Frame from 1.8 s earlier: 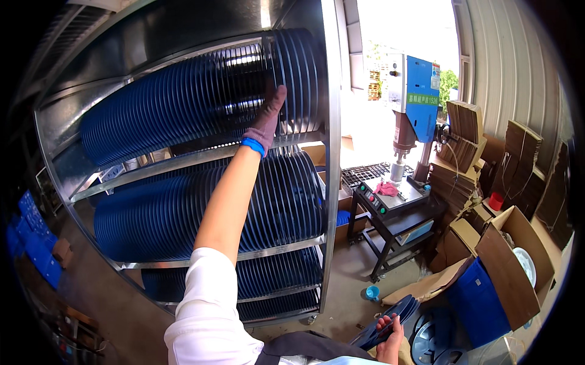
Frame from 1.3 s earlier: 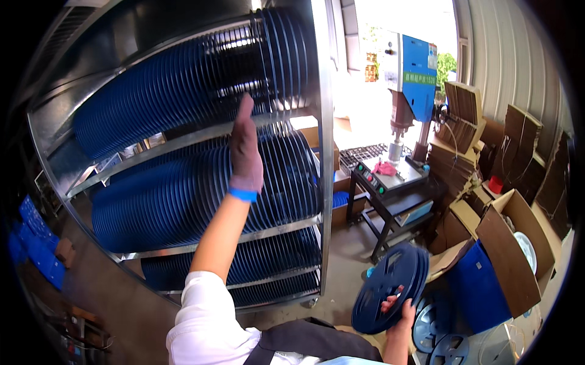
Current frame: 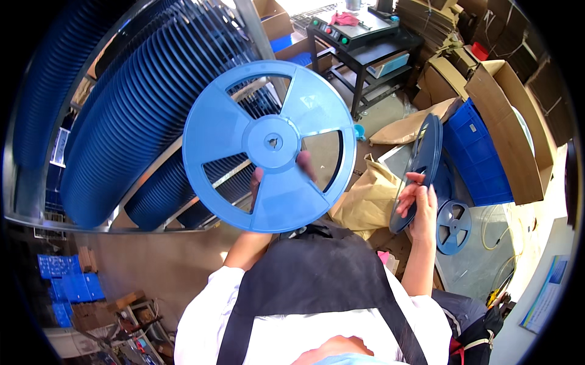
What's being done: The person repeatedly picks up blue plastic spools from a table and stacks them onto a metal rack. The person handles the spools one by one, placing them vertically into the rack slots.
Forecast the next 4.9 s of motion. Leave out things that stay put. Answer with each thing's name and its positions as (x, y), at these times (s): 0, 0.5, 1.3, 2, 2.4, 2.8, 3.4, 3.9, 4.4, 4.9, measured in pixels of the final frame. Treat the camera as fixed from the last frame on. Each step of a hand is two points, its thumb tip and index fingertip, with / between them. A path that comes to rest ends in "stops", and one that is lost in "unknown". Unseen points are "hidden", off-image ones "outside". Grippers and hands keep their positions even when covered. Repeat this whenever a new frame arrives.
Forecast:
blue plastic spool: (271, 143) (216, 165) (180, 189) hidden hidden outside hidden hidden hidden hidden
blue plastic spool: (419, 172) (392, 137) (185, 181) hidden hidden outside hidden hidden hidden hidden
left hand: (255, 168)/(297, 145) (200, 201)/(236, 162) (226, 195)/(234, 147) unknown
right hand: (424, 183)/(410, 176) (463, 194)/(451, 170) (247, 305)/(210, 260) (327, 151)/(322, 142) (312, 145)/(308, 139) (301, 144)/(297, 139) (347, 179)/(343, 174) (327, 286)/(329, 283) (284, 310)/(285, 313) (300, 302)/(299, 315)

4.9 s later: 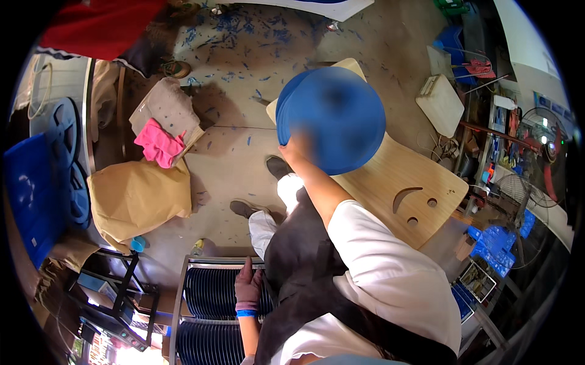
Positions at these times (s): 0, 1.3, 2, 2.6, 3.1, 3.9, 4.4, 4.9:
stack of blue plastic spools: (333, 117) (331, 114) (283, 209) (157, 258) (161, 329) outside outside outside
stack of blue plastic spools: hidden (330, 119) (297, 197) (170, 269) (148, 334) (139, 321) (139, 332) outside
left hand: (261, 271)/(250, 258) (256, 274)/(248, 263) (233, 280)/(217, 266) (198, 320)/(185, 309) (183, 306)/(177, 281) outside outside (189, 360)/(175, 345)
right hand: (280, 145)/(296, 124) (288, 142)/(294, 125) (400, 172)/(394, 189) (244, 227)/(262, 244) (184, 361)/(153, 320) (81, 295)/(106, 308) (91, 306)/(120, 315) outside

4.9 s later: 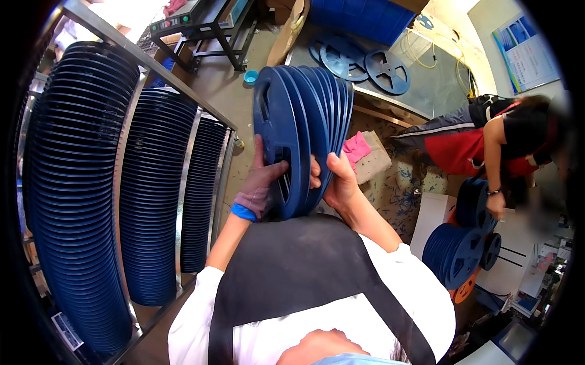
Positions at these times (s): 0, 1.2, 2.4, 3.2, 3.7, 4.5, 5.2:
stack of blue plastic spools: (285, 141) (200, 155) (233, 135) (143, 202) hidden hidden hidden
stack of blue plastic spools: (327, 137) (363, 133) (289, 110) (345, 138) (315, 122) (254, 101) (258, 102)
left hand: (287, 163)/(267, 136) (190, 192)/(224, 166) (246, 149)/(273, 134) (167, 223)/(185, 158) unknown
right hand: (335, 156)/(314, 154) (433, 175)/(415, 172) (285, 177)/(280, 160) (356, 122)/(344, 125) (314, 111)/(309, 115) (249, 91)/(248, 98) (251, 93)/(251, 101)

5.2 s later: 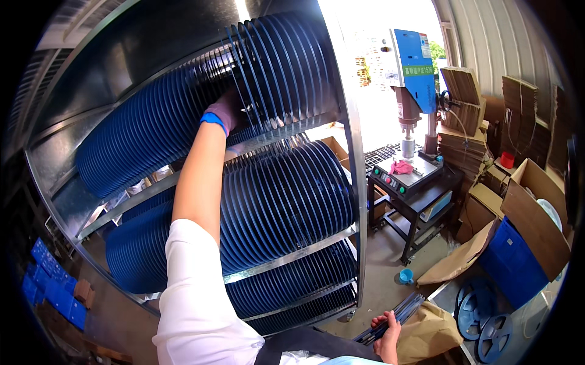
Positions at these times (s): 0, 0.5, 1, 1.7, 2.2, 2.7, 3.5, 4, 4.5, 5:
stack of blue plastic spools: (390, 319) (400, 338) outside outside outside (394, 356) (398, 360) (405, 364) (407, 363) (416, 358)
left hand: (252, 101)/(255, 90) (203, 90)/(214, 92) (412, 309)/(424, 293) outside outside (372, 353)/outside outside outside (386, 364)/outside (398, 360)/outside
right hand: (393, 311)/(388, 314) (411, 331)/(408, 332) outside unknown

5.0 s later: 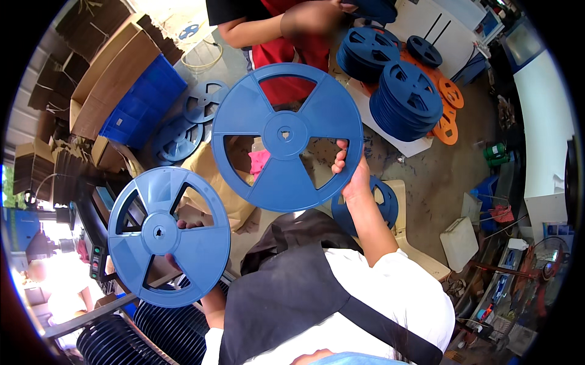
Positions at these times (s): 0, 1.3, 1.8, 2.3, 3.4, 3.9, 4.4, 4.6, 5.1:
stack of blue plastic spools: (165, 235) (154, 361) hidden hidden hidden hidden hidden hidden hidden
left hand: (168, 254)/(181, 222) outside/(149, 337) unknown
right hand: (363, 142)/(341, 142) (186, 252)/(184, 259) (187, 255)/(189, 261) (164, 277)/(167, 281) (165, 281)/(169, 285) (161, 282)/(165, 284) (164, 279)/(168, 281) (166, 281)/(169, 284) (174, 242)/(176, 246)

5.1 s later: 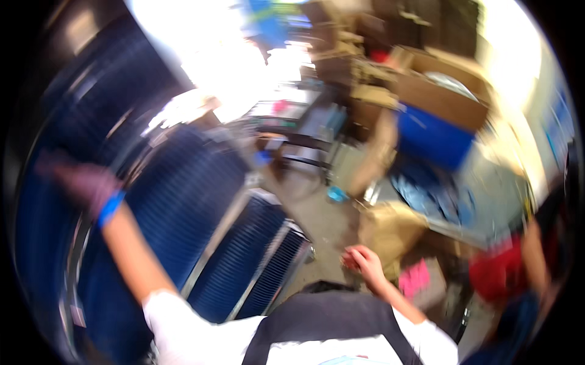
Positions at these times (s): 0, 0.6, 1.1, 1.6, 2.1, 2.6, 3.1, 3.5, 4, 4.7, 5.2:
left hand: (52, 167)/(50, 148) (353, 296)/(360, 290) (347, 299)/(351, 294) (355, 301)/(354, 293) (385, 308)/(382, 302) (399, 304)/(394, 299) (416, 304)/(413, 299) (430, 317)/(425, 312) (425, 316)/(419, 312) (430, 323)/(429, 324) (427, 323)/(426, 322)
right hand: (349, 255)/(342, 255) (386, 351)/(384, 350) (353, 361)/outside (368, 359)/outside outside outside outside outside outside outside outside

